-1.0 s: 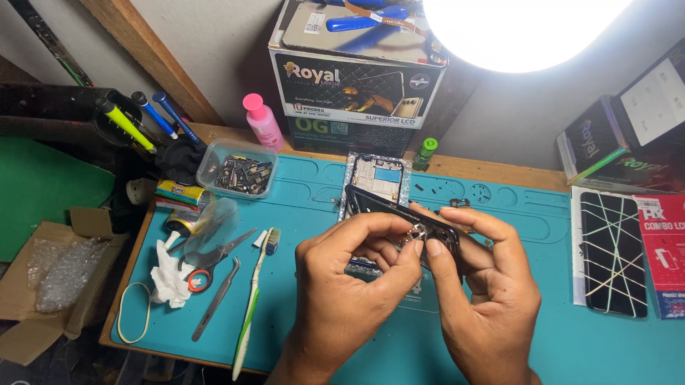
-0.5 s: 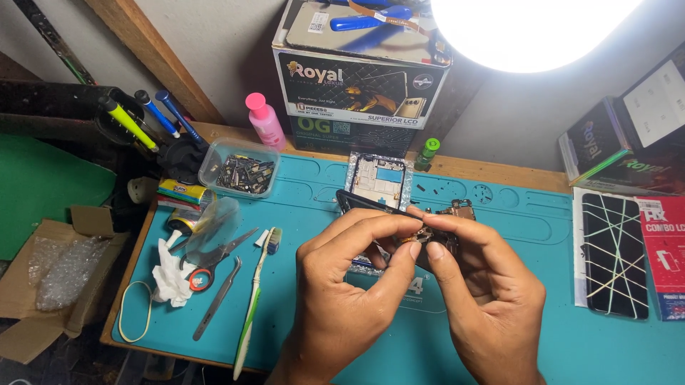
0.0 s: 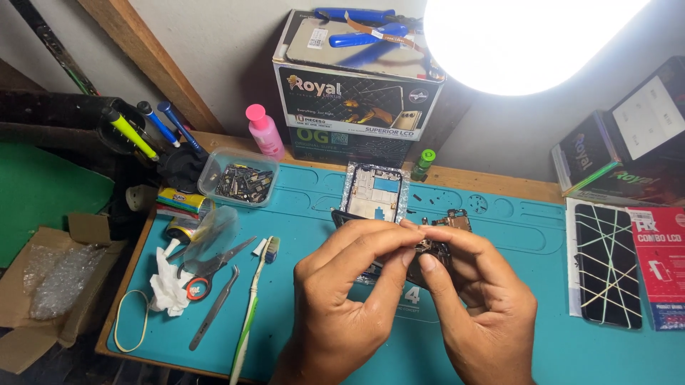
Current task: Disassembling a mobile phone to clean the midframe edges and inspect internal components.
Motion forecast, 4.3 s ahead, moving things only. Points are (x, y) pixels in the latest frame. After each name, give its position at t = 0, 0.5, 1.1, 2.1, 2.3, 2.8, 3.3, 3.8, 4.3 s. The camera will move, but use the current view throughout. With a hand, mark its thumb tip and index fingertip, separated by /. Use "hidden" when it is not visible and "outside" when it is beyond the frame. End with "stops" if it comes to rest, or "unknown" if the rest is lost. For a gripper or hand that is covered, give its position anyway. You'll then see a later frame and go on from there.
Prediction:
black phone midframe: (398, 242) (404, 239) (404, 237) (428, 256) (429, 260) (426, 262) stops
left hand: (410, 246)/(421, 236) (410, 254)/(426, 226) (419, 260)/(423, 240) (419, 254)/(430, 249) (414, 254)/(435, 249) (413, 258)/(431, 243) (419, 258)/(436, 248) (413, 264)/(431, 255) (414, 266)/(425, 254)
right hand: (426, 260)/(423, 234) (432, 256)/(442, 224) (433, 259)/(439, 222) (436, 262)/(446, 231) (435, 261)/(447, 232) (430, 264)/(447, 233) (442, 263)/(453, 227) (435, 267)/(449, 227) (433, 267)/(447, 230)

